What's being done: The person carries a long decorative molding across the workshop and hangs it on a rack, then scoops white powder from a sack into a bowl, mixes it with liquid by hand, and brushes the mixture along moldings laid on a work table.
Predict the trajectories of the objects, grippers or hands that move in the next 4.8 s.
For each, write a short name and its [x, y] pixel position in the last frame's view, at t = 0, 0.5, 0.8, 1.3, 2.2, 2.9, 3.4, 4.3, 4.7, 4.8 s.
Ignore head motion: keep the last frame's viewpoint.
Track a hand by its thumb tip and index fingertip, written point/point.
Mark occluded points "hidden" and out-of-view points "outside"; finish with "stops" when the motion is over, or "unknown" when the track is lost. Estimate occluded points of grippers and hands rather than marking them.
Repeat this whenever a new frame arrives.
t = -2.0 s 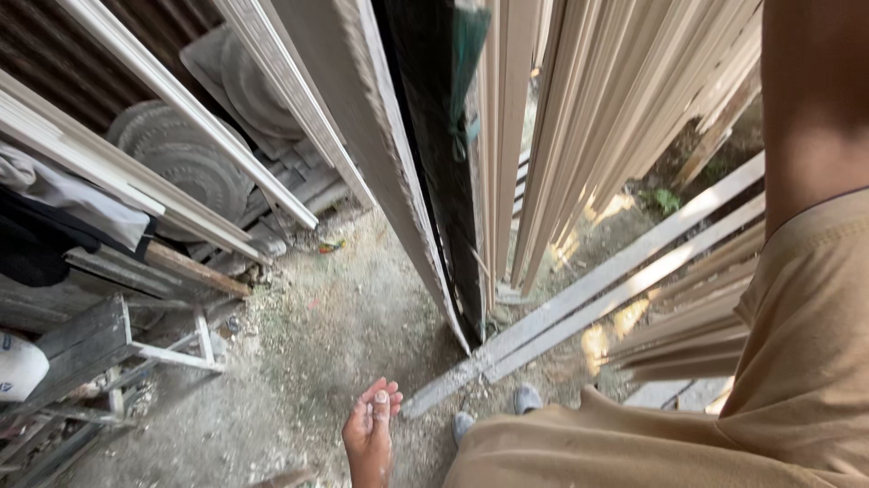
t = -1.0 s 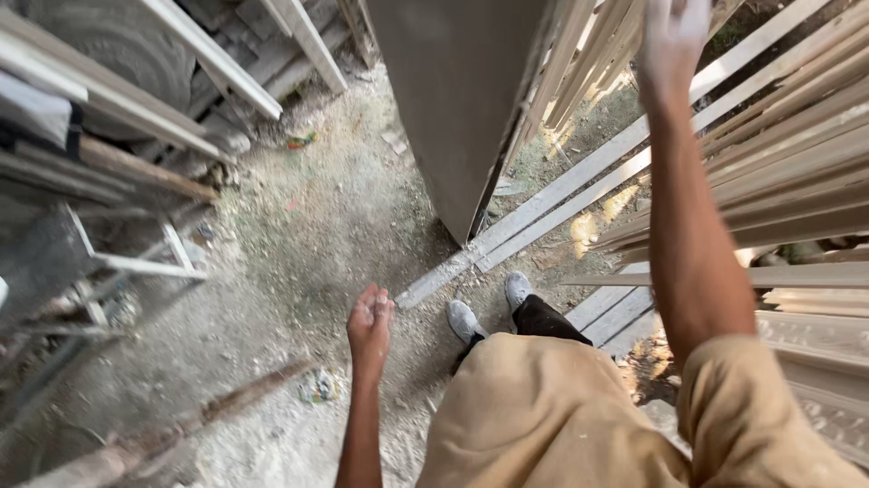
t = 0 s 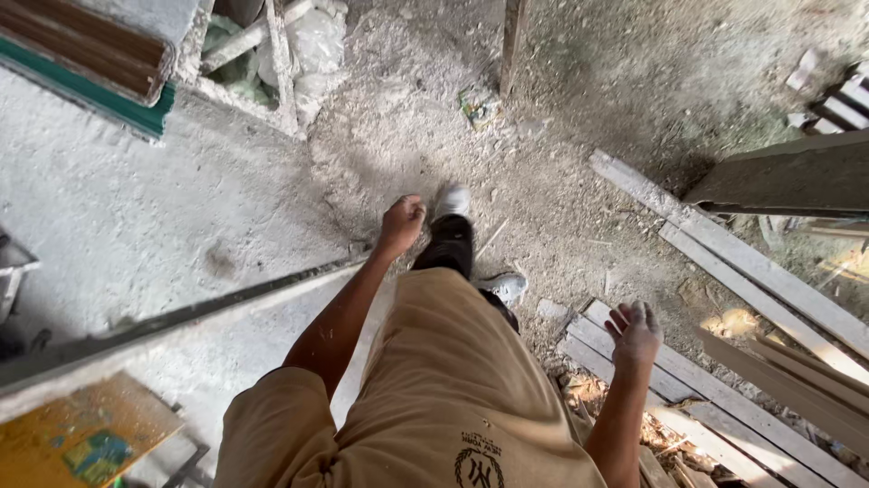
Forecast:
blue-handled knife: hidden hidden hidden hidden hidden outside outside [198, 126] [236, 123] [232, 109]
left hand: [423, 205]/[418, 196] [378, 159]/[374, 151] [293, 119]/[293, 116] [223, 158]/[228, 156] [78, 91]/[87, 86] outside outside [94, 23]/outside [85, 52]/[95, 1] [86, 52]/outside
right hand: [638, 302]/[642, 298] [551, 231]/[566, 233] [453, 144]/[473, 133] [243, 115]/[259, 107] [279, 113]/[303, 107] [135, 155]/[151, 163] [69, 136]/[90, 144] [212, 110]/[226, 107] [240, 125]/[250, 125] [238, 119]/[247, 123]

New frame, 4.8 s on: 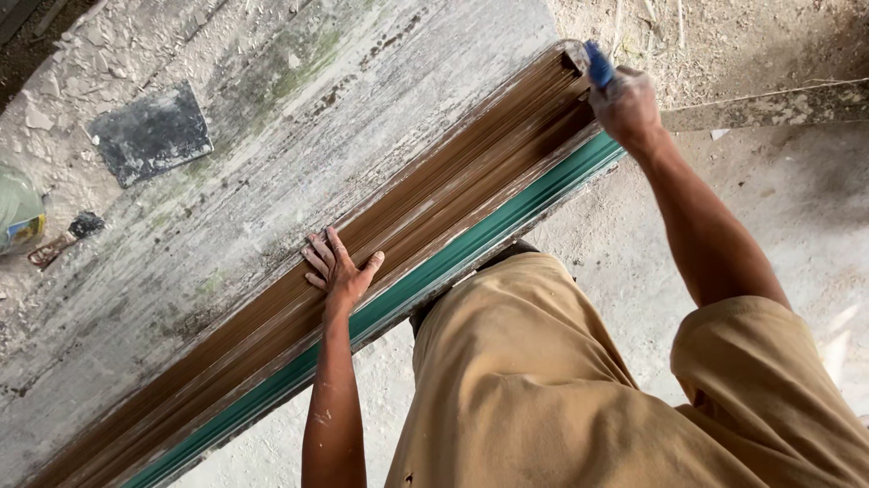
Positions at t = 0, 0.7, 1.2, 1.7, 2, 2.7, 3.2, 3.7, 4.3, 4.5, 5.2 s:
long brown molding mold: [310, 289] [310, 289] [310, 289] [310, 289] [310, 289] [310, 289] [310, 289] [310, 289] [310, 289] [310, 289] [198, 379]
blue-handled knife: [599, 68] [693, 86] [626, 70] [615, 47] [607, 60] [620, 52] [623, 69] [629, 96] [643, 63] [715, 27] [523, 294]
left hand: [390, 248]/[324, 219] [363, 289]/[323, 261] [346, 342]/[312, 311] [351, 343]/[312, 312] [350, 345]/[310, 313] [345, 354]/[311, 313] [347, 355]/[314, 315] [348, 354]/[315, 314] [346, 353]/[316, 313] [327, 354]/[306, 322] [313, 333]/[306, 316]
right hand: [596, 80]/[593, 81] [634, 88]/[633, 78] [609, 59]/[612, 63] [607, 63]/[610, 76] [604, 57]/[604, 70] [610, 60]/[617, 74] [621, 67]/[619, 82] [626, 76]/[614, 74] [623, 59]/[636, 62] [683, 28]/[676, 22] [500, 265]/[488, 261]

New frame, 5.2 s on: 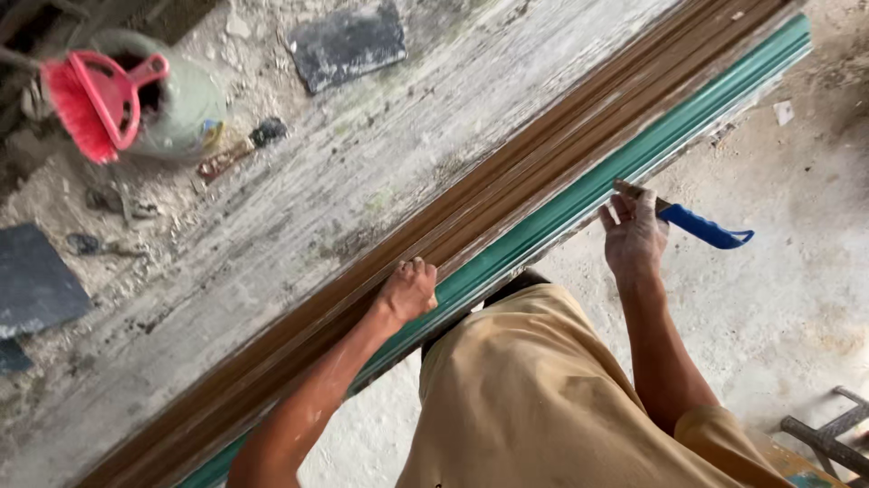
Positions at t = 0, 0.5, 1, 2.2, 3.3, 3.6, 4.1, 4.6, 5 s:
long brown molding mold: [414, 255] [405, 171] [486, 184] [340, 309] [318, 306] [277, 276] [260, 289] [257, 296] [257, 296]
long green molding mold: [448, 296] [448, 296] [448, 296] [448, 296] [448, 296] [448, 296] [448, 296] [448, 296] [383, 336]
blue-handled knife: [682, 217] [561, 93] [656, 153] [289, 198] [150, 170] stops
left hand: [430, 289]/[424, 270] [329, 174]/[311, 165] [383, 296]/[375, 295] [262, 403]/[234, 435] [198, 425]/[221, 417] [183, 376]/[205, 374] [153, 379]/[174, 359] [212, 383]/[185, 383] [265, 466]/[237, 429]
right hand: [652, 192]/[634, 192] [515, 83]/[505, 95] [616, 150]/[604, 149] [303, 229]/[318, 236] [441, 242]/[451, 253] [418, 189]/[425, 210] [397, 201]/[393, 213] [477, 262]/[524, 271] [502, 255]/[504, 259]

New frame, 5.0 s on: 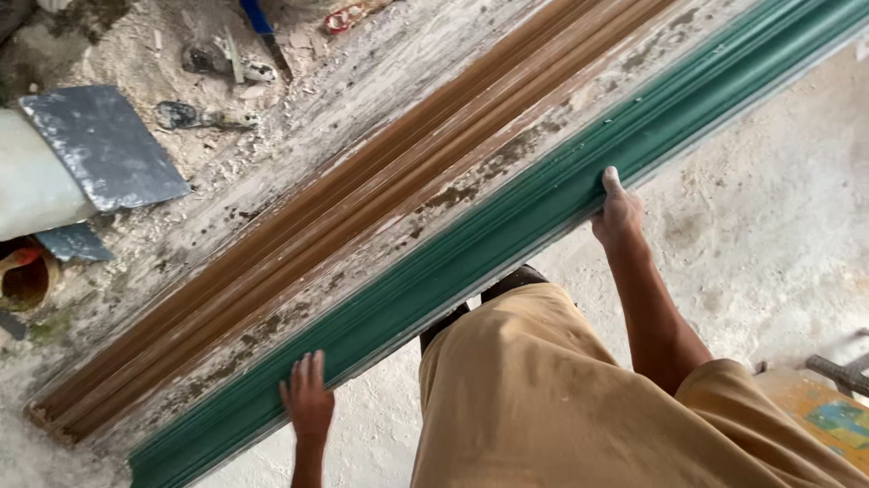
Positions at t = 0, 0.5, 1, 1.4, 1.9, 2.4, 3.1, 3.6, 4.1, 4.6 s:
long brown molding mold: [407, 165] [407, 165] [407, 165] [407, 165] [407, 165] [407, 165] [407, 165] [424, 153] [420, 134] [331, 95]
long green molding mold: [489, 244] [508, 239] [496, 245] [501, 249] [489, 208] [475, 214] [407, 200] stops
left hand: [346, 382]/[317, 344] [286, 398]/[283, 364] [318, 398]/[311, 362] [314, 412]/[300, 380] [329, 348]/[314, 327] [326, 352]/[312, 329] [340, 330]/[318, 323] [303, 300]/[289, 284] [307, 277]/[315, 275] [362, 338]/[376, 346]
right hand: [609, 165]/[604, 172] [597, 181]/[599, 176] [620, 175]/[613, 186] [633, 174]/[625, 183] [594, 168]/[586, 176] [590, 169]/[577, 180] [588, 125]/[588, 145] [517, 100]/[520, 125] [535, 84]/[546, 108] [401, 157]/[444, 127]

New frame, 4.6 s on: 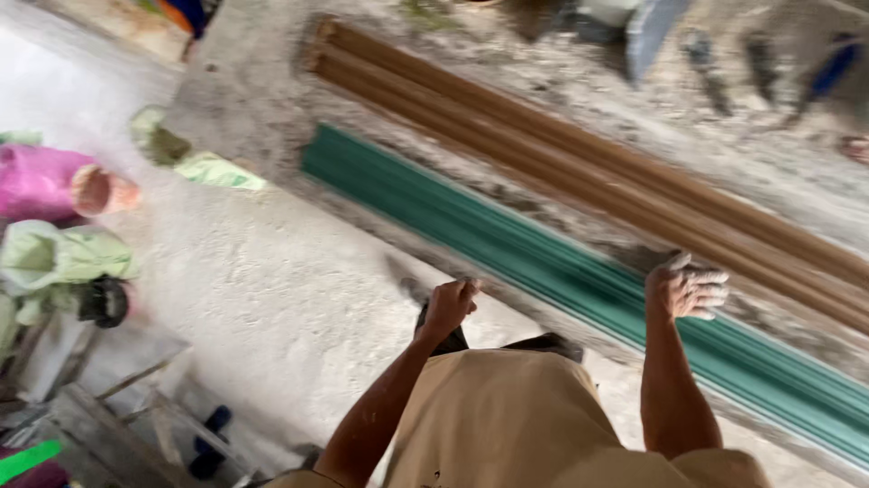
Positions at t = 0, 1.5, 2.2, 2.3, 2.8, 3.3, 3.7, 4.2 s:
open pale green sack of white powder: [61, 255] [61, 255] [61, 255] [61, 255] [61, 255] [61, 255] [83, 262] [101, 260]
left hand: [472, 284]/[465, 300] [192, 227]/[199, 225] [134, 218]/[139, 217] [147, 221]/[153, 229] [90, 238]/[105, 244] [56, 286]/[50, 294] [42, 266]/[43, 285] [107, 285]/[86, 306]
right hand: [685, 244]/[735, 270] [389, 142]/[416, 154] [373, 101]/[383, 109] [352, 87]/[360, 87] [121, 111]/[129, 102] [39, 229]/[42, 217] [31, 252]/[36, 248] [73, 237]/[82, 221]

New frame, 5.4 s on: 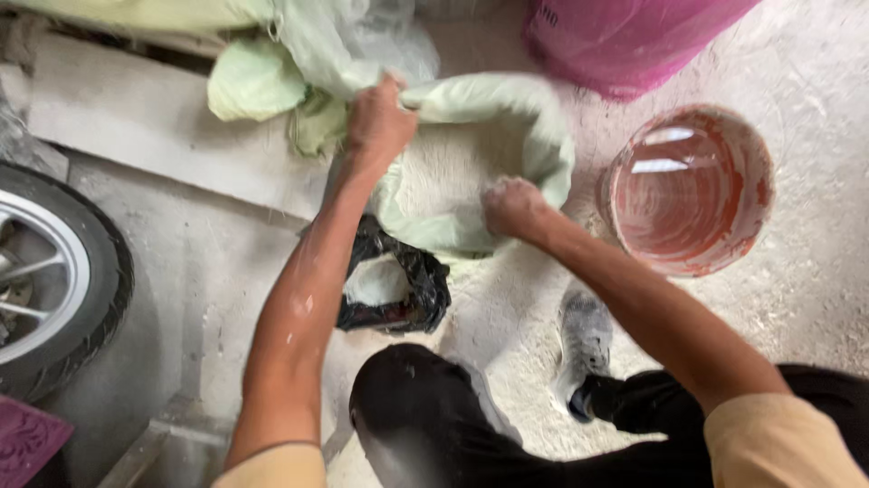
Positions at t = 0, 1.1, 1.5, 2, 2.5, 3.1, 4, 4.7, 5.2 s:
open pale green sack of white powder: [470, 163] [469, 176] [460, 171] [483, 188] [481, 191] [505, 184] [497, 177] stops
left hand: [428, 118]/[400, 81] [451, 231]/[411, 214] [461, 223]/[441, 234] [504, 234]/[492, 227] [439, 214]/[373, 234] [480, 94]/[446, 96] [529, 239]/[498, 241] [522, 236]/[484, 250] [515, 242]/[501, 242]
right hand: [461, 169]/[466, 154] [434, 178]/[410, 201] [452, 147]/[419, 176] [501, 140]/[467, 154] [623, 151]/[612, 167] [617, 172]/[615, 158] [499, 209]/[490, 209] [650, 137]/[623, 134] [588, 167]/[597, 168]

